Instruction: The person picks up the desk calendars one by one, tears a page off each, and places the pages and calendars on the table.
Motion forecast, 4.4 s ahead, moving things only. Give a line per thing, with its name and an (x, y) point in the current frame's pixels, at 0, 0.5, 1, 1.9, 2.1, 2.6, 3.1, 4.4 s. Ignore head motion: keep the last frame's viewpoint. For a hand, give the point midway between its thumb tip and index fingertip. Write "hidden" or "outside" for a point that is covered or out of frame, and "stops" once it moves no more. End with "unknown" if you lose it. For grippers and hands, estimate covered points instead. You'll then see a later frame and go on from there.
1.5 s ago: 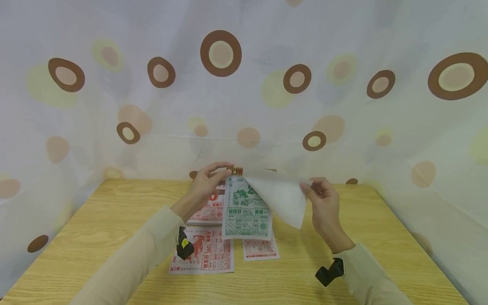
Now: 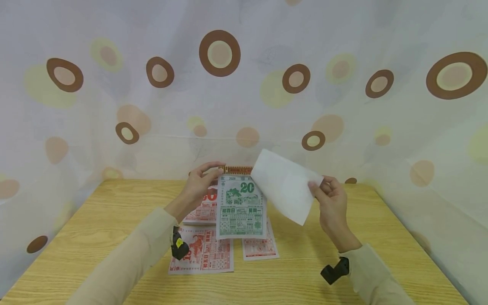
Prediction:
white calendar page with food picture: (285, 185) (286, 185) (287, 184) (289, 185) (289, 185) (295, 181) (298, 180) (303, 179)
right hand: (315, 180) (316, 180) (318, 178) (321, 177) (321, 177) (329, 175) (332, 175) (335, 173)

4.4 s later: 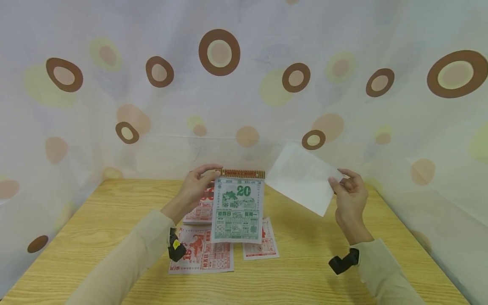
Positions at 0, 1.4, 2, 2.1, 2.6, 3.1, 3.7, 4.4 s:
green-print tear-off calendar: (238, 206) (242, 203) (267, 204) (273, 203) (291, 208) (299, 213) (298, 216) (298, 219)
white calendar page with food picture: (303, 179) (352, 195) (354, 186) (355, 186) (358, 189) (352, 201) (341, 210) (337, 213)
left hand: (227, 169) (230, 167) (254, 167) (259, 168) (276, 171) (283, 177) (280, 182) (281, 187)
right hand: (336, 173) (365, 180) (370, 180) (371, 180) (376, 183) (367, 192) (355, 207) (347, 226)

